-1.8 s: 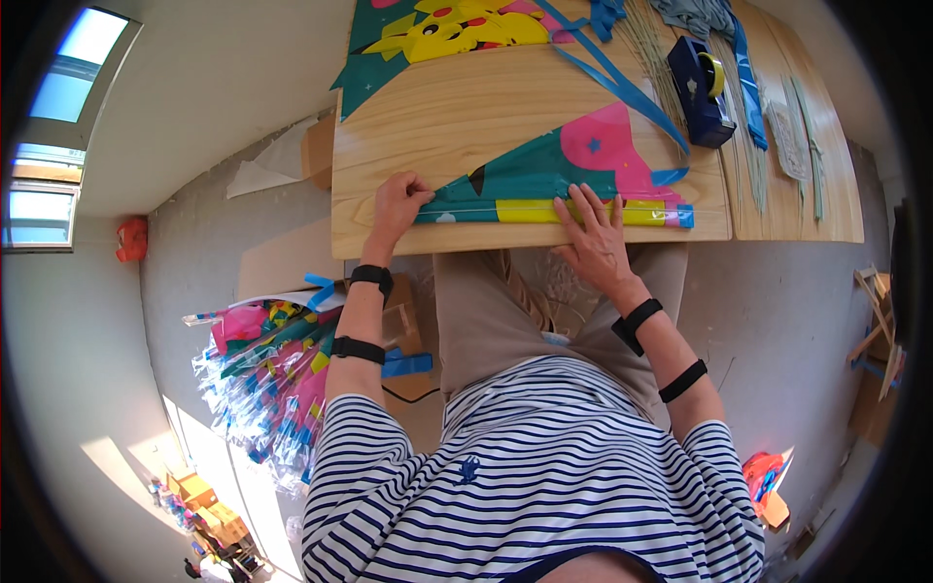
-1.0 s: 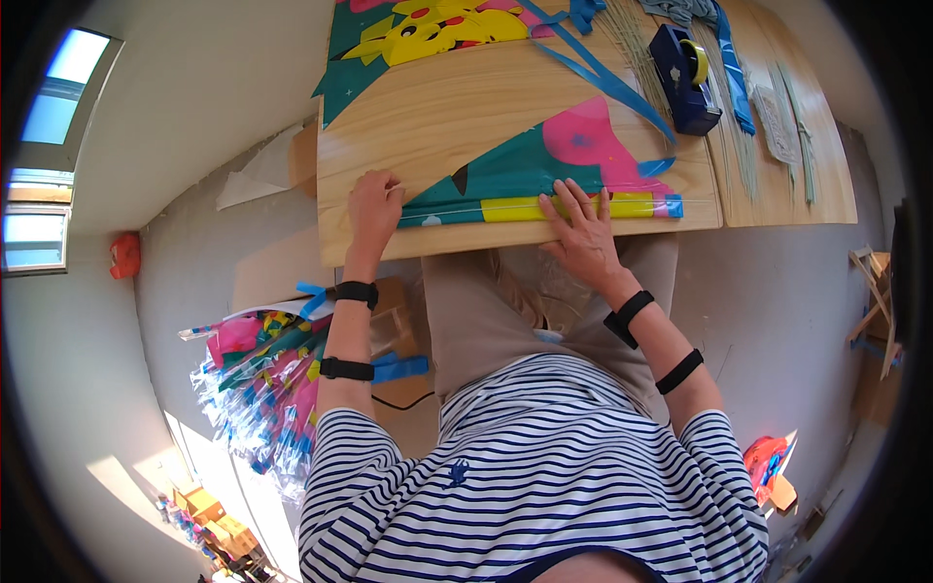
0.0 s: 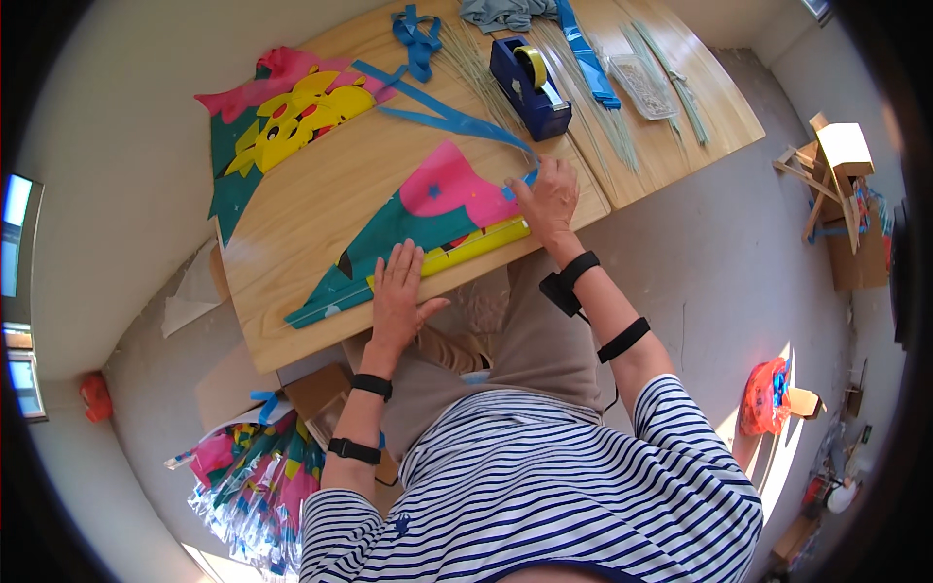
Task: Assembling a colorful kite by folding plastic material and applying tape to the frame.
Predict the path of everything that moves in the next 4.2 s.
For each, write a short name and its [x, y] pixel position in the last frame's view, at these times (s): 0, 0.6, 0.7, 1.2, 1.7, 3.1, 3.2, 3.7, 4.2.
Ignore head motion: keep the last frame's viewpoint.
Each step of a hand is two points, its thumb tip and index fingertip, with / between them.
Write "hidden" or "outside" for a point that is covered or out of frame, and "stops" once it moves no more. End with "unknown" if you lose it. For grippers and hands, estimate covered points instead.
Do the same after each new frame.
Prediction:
right hand: [512, 181]/[538, 162] [467, 193]/[471, 193] [455, 213]/[462, 211] [441, 253]/[454, 212] stops

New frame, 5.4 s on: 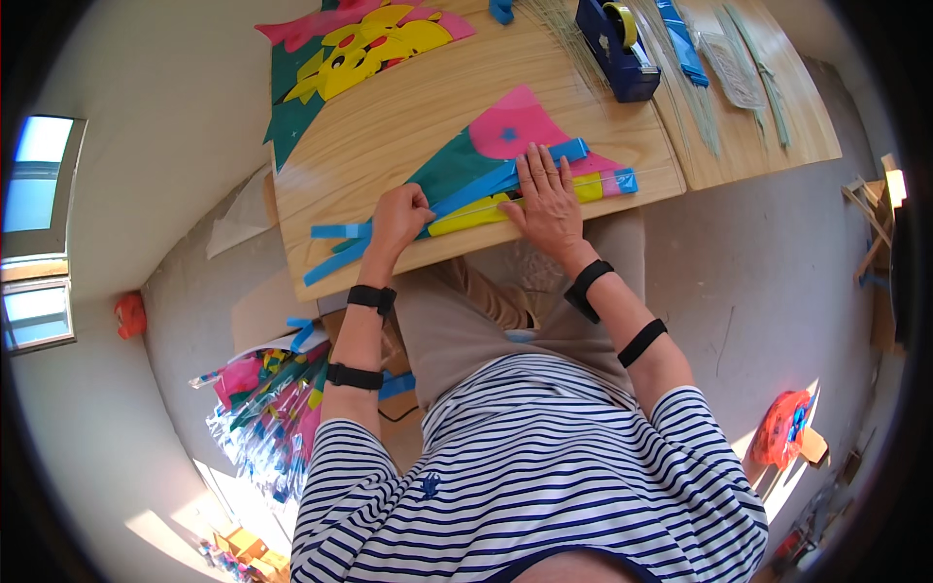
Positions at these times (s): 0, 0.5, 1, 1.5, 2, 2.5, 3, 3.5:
left hand: [432, 216]/[422, 211] [427, 212]/[422, 203] [429, 211]/[428, 203] [431, 208]/[423, 208] [426, 207]/[416, 207] [424, 212]/[421, 205] [423, 209]/[419, 207] [353, 238]/[351, 241]

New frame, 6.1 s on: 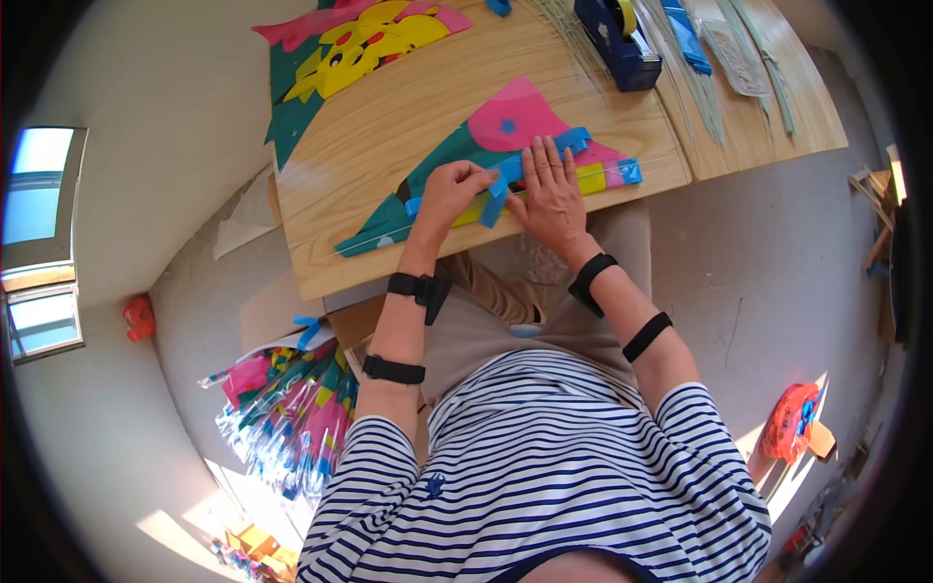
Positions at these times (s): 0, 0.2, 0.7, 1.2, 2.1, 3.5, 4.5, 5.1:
left hand: [492, 175]/[489, 181] [483, 181]/[492, 179] [489, 188]/[492, 176] [493, 189]/[495, 174] [430, 200]/[426, 193] [419, 214]/[424, 209] [432, 233]/[425, 218] [418, 196]/[415, 199]
right hand: [507, 195]/[530, 147] [510, 193]/[531, 148] [509, 195]/[530, 154] [527, 181]/[549, 139] [518, 214]/[521, 168] [518, 212]/[524, 168] [520, 209]/[522, 166] [519, 166]/[525, 155]

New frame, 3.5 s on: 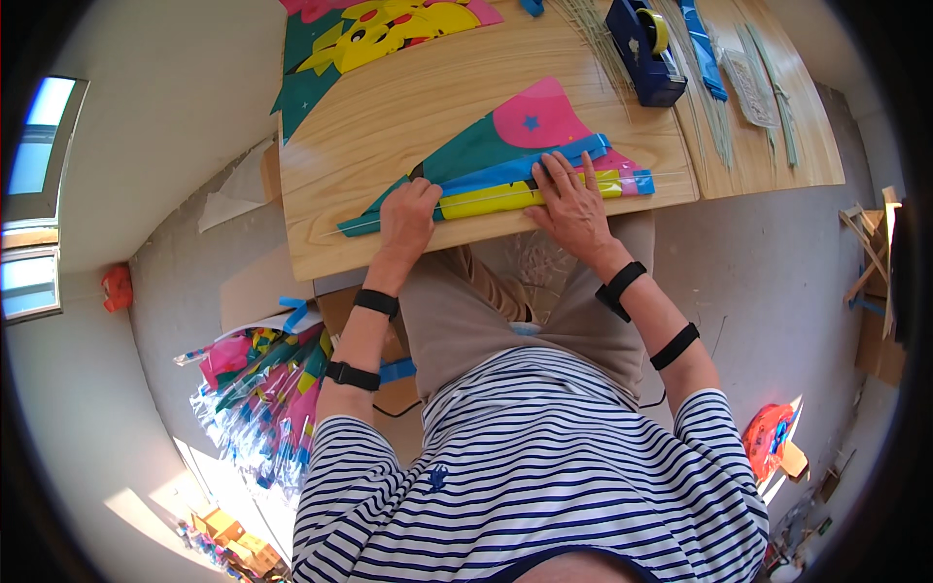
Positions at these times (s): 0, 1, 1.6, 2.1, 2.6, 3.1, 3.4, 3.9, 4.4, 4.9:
teal, pink and yellow kite with blue tails: [501, 175] [502, 174] [501, 162] [497, 160] [503, 156] [507, 154] [501, 155] [494, 157] stops
left hand: [429, 201]/[436, 196] [442, 221]/[437, 205] [429, 183]/[425, 186] [429, 180]/[423, 175] [476, 212]/[473, 170] [479, 209]/[473, 170] [486, 206]/[478, 168] [460, 197]/[456, 170] [450, 176]/[447, 173] [503, 204]/[503, 169]
right hand: [530, 209]/[541, 166] [533, 207]/[540, 165] [536, 164]/[543, 154] [530, 160]/[538, 144] [523, 159]/[532, 143] [542, 179]/[548, 140] [546, 182]/[551, 140] [541, 182]/[542, 151] [549, 157]/[551, 151] [537, 153]/[547, 140]

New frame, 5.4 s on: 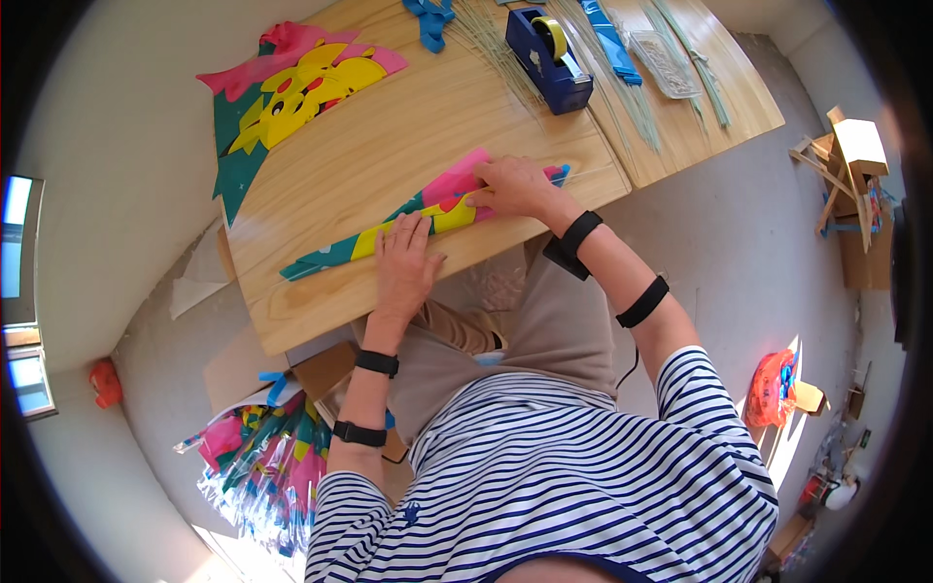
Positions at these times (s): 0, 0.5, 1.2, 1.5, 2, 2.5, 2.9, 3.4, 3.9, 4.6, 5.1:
teal, pink and yellow kite with blue tails: [434, 214] [438, 212] [438, 216] [430, 220] [427, 222] [427, 224] [423, 222] [393, 227] [321, 283] [335, 266] [342, 274]
clear plastic sleeve: hidden hidden hidden hidden hidden hidden hidden hidden hidden [336, 397] [310, 415]
left hand: [440, 258]/[427, 219] [439, 257]/[428, 218] [440, 261]/[431, 221] [440, 261]/[430, 223] [444, 263]/[432, 225] [444, 261]/[435, 219] [449, 259]/[440, 219] [436, 282]/[408, 261] [421, 330]/[407, 316] [336, 401]/[330, 403] [298, 419]/[295, 416]
right hand: [471, 201]/[482, 180] [559, 174]/[568, 176] [579, 181]/[585, 171] [516, 164]/[509, 146] [483, 192]/[477, 191] [491, 224]/[485, 214] [481, 196]/[475, 186] [481, 243]/[484, 228] [433, 329]/[420, 316] [438, 312]/[429, 303] [435, 311]/[424, 304]

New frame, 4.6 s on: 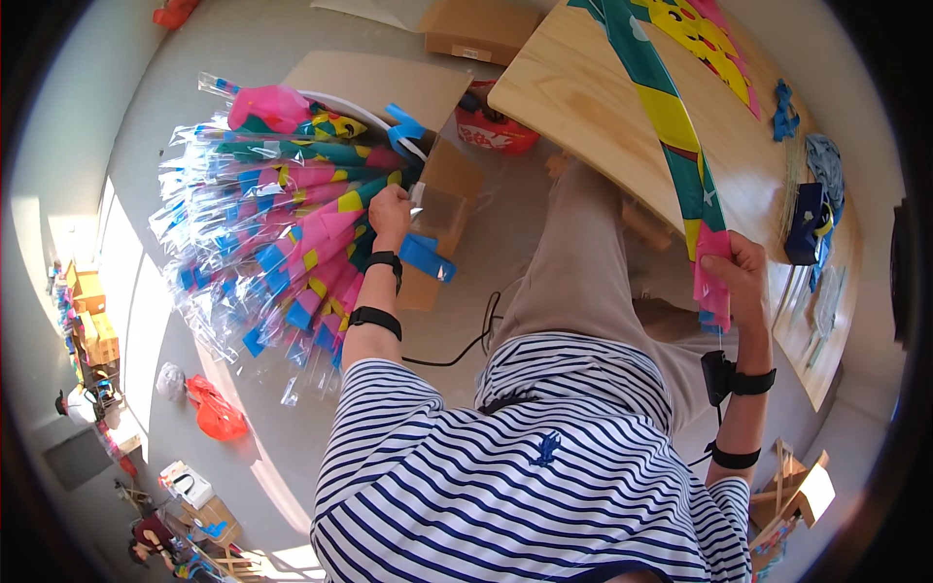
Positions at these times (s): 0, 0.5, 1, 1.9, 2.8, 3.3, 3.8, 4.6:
teal, pink and yellow kite with blue tails: [679, 146] [671, 154] [595, 117] [811, 237] [721, 167] [743, 184] [676, 362] [676, 358]
clear plastic sleeve: [417, 201] [394, 186] [595, 218] [680, 225] [648, 189] [675, 171] [658, 139] [664, 141]
left hand: [413, 203]/[405, 198] [380, 176]/[380, 170] [647, 161]/[655, 152] [537, 39]/[561, 55] [640, 164]/[632, 167] [693, 243]/[691, 236] [692, 207]/[689, 203] [691, 199]/[685, 196]
right hand: [707, 260]/[700, 247] [700, 256]/[694, 243] [693, 250]/[686, 230] [765, 360]/[761, 342] [722, 236]/[714, 230] [734, 262]/[727, 250] [677, 458]/[677, 450] [674, 440]/[674, 432]

